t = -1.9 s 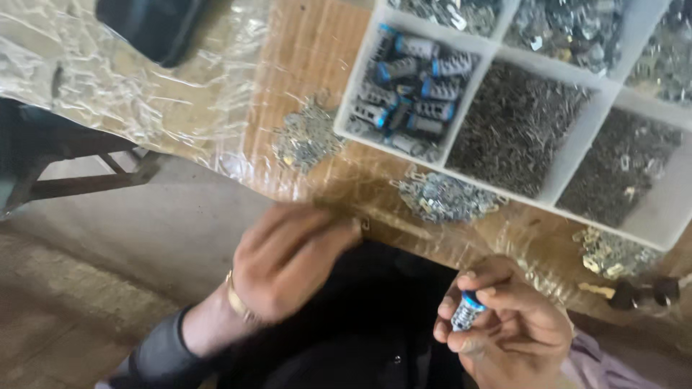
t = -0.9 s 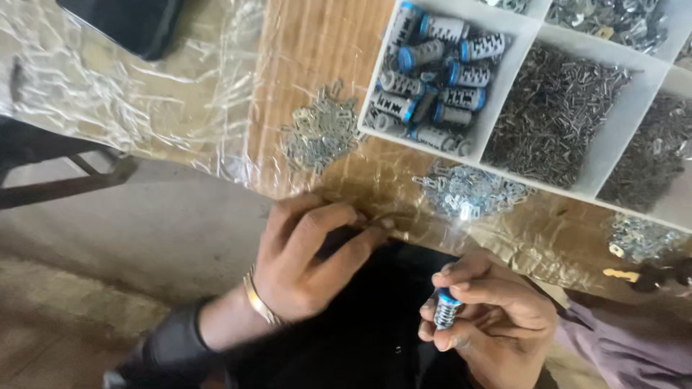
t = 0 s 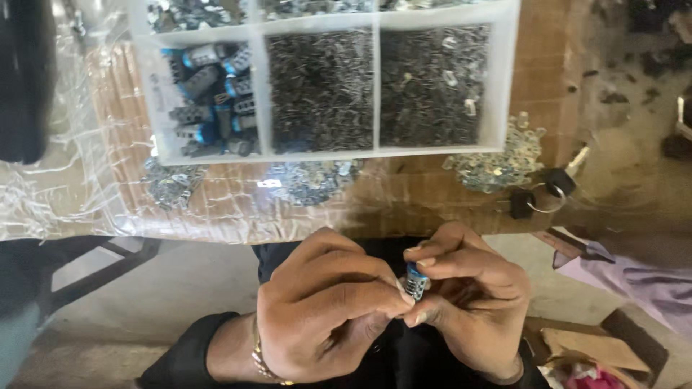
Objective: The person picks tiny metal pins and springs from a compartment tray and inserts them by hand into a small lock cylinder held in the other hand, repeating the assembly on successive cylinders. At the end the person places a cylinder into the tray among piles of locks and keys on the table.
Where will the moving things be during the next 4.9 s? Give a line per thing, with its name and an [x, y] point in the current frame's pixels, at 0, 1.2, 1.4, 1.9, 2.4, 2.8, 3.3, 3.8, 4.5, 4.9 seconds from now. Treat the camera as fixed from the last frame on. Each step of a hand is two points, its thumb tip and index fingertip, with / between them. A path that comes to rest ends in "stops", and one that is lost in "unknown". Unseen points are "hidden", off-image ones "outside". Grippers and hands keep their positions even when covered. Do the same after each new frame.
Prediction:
grey lock cylinder with blue cap: [416, 282] hidden hidden [426, 282] [468, 279] [548, 262] [383, 225] [382, 221] [380, 215] [399, 209]
pair of black-headed keys on a ring: [543, 193] [543, 193] [543, 193] [543, 193] [543, 193] [531, 190] hidden hidden [384, 243] [405, 243]
left hand: [398, 308]/[397, 303] [359, 236]/[344, 223] [375, 216]/[359, 202] [405, 305]/[404, 278] [415, 270]/[431, 245] [470, 225]/[495, 193] [340, 195]/[345, 174] [353, 228]/[353, 216] [365, 239]/[378, 227] [392, 236]/[400, 224]
right hand: [411, 312]/[424, 267] [366, 275]/[350, 267] [355, 268]/[348, 266] [429, 287]/[441, 256] [479, 288]/[484, 261] [564, 272]/[566, 253] [392, 231]/[405, 225] [386, 220]/[388, 206] [400, 228]/[397, 208] [417, 221]/[416, 208]

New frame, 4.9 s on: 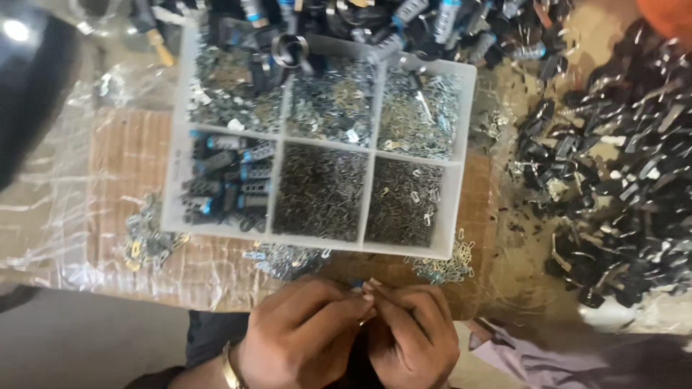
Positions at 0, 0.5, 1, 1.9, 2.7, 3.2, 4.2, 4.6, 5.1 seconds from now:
grey lock cylinder with blue cap: [358, 287] [356, 344] [334, 335] hidden hidden hidden hidden hidden hidden
pair of black-headed keys on a ring: [363, 321] [373, 348] [349, 337] hidden hidden hidden hidden hidden hidden
grey lock cylinder with blue cap: [256, 171] [256, 171] [256, 171] hidden hidden hidden [397, 174] [392, 183] [395, 182]
left hand: [350, 313]/[361, 303] [317, 356]/[315, 332] [325, 341]/[311, 339] unknown
right hand: [371, 299]/[372, 288] [368, 352]/[376, 324] [348, 345]/[357, 315] [380, 312]/[412, 271] [382, 182]/[381, 156] [386, 190]/[379, 160] [409, 183]/[414, 147] [387, 198]/[407, 152] [392, 199]/[419, 159]

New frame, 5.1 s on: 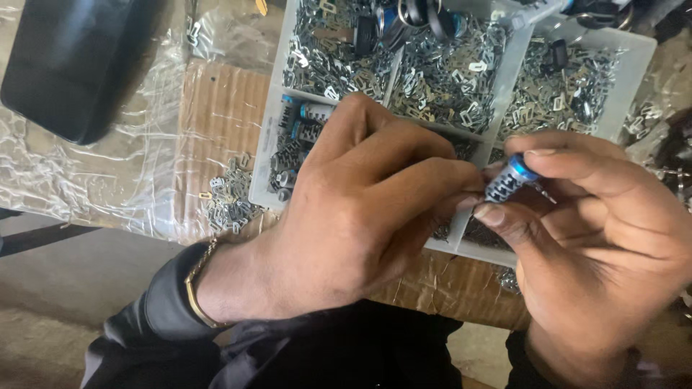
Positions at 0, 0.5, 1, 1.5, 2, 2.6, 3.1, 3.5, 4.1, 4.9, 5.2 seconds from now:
grey lock cylinder with blue cap: [508, 180] [494, 198] [496, 193] [504, 180] [504, 188] [515, 170] [513, 173] [502, 192] [496, 194] [497, 195] [477, 200]
left hand: [458, 204]/[463, 179] [471, 201]/[470, 187] [469, 207]/[469, 188] [453, 179]/[447, 160] [460, 201]/[475, 178] [438, 178]/[433, 166] [453, 183]/[445, 167] [481, 200]/[470, 182] [463, 210]/[467, 183] [469, 203]/[454, 187] [455, 225]/[437, 199]
right hand: [494, 197]/[545, 156] [490, 209]/[527, 178] [491, 205]/[528, 172] [488, 192]/[531, 145] [498, 201]/[545, 164] [498, 188]/[545, 141] [495, 195]/[546, 151] [498, 205]/[534, 168] [495, 210]/[528, 172] [490, 210]/[518, 173] [475, 219]/[500, 189]

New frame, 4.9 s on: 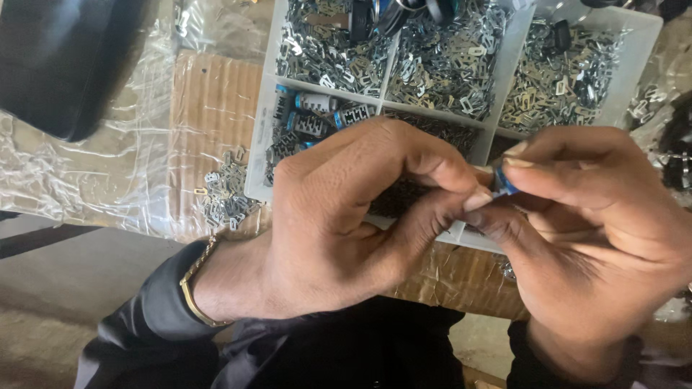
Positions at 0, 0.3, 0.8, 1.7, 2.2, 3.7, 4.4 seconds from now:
grey lock cylinder with blue cap: [498, 184] [478, 189] [518, 158] [520, 157] [500, 190] [470, 354] [446, 333]
left hand: [471, 192]/[455, 176] [456, 215]/[437, 189] [454, 178]/[446, 163] [480, 154]/[487, 131] [472, 196]/[447, 172] outside outside
right hand: [491, 199]/[520, 160] [476, 209]/[502, 178] [499, 187]/[553, 137] [498, 183]/[558, 136] [501, 198]/[538, 168] [454, 363]/[489, 349] [435, 348]/[473, 331]

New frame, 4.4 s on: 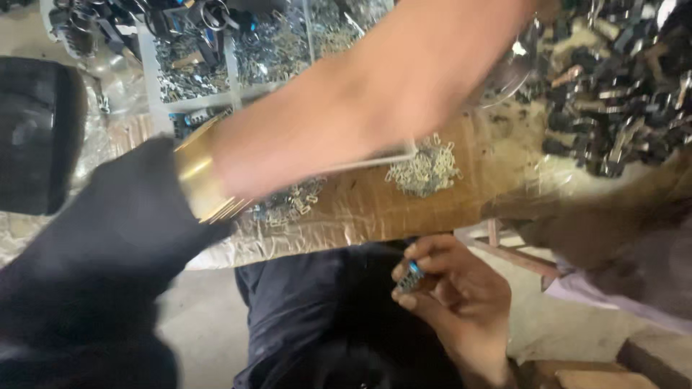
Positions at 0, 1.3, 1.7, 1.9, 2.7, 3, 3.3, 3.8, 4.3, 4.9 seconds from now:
grey lock cylinder with blue cap: [410, 278] [562, 207] [419, 290] [410, 302] [392, 337] [458, 286] [421, 287] [347, 286] [362, 284] [381, 281]
left hand: [496, 80]/[538, 27] [243, 323]/[241, 319] [279, 317]/[274, 309] [315, 275]/[315, 242] [370, 320]/[374, 297] [389, 246]/[385, 200] [373, 284]/[373, 261] [293, 314]/[294, 285] [245, 269]/[215, 230] [330, 290]/[330, 265]
right hand: [408, 297]/[427, 264] [551, 242]/[593, 194] [422, 316]/[424, 263] [416, 307]/[400, 268] [408, 333]/[411, 304] [452, 316]/[467, 265] [421, 311]/[431, 263] [356, 311]/[355, 278] [346, 320]/[339, 279] [376, 305]/[383, 267]

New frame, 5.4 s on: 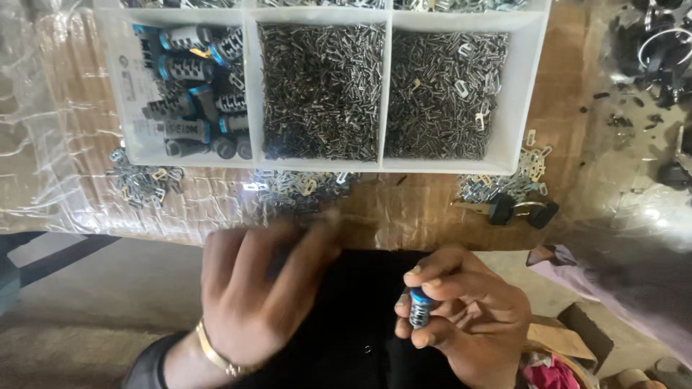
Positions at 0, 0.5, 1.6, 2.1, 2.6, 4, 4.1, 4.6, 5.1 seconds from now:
grey lock cylinder with blue cap: [419, 308] [405, 311] [410, 290] [471, 309] [448, 300] [326, 299] [320, 299] [353, 301] [397, 287]
left hand: [327, 261]/[335, 237] [316, 252]/[324, 228] [404, 310]/[415, 298] [433, 243]/[447, 181] [375, 268]/[381, 254] [272, 325]/[266, 311] [263, 326]/[261, 314] [246, 254]/[213, 216] [267, 249]/[258, 243]
right hand: [412, 331]/[427, 285] [398, 337]/[417, 293] [411, 313]/[419, 281] [462, 333]/[483, 298] [443, 328]/[468, 288] [321, 325]/[326, 285] [317, 312]/[320, 273] [365, 324]/[356, 279] [392, 311]/[403, 261]

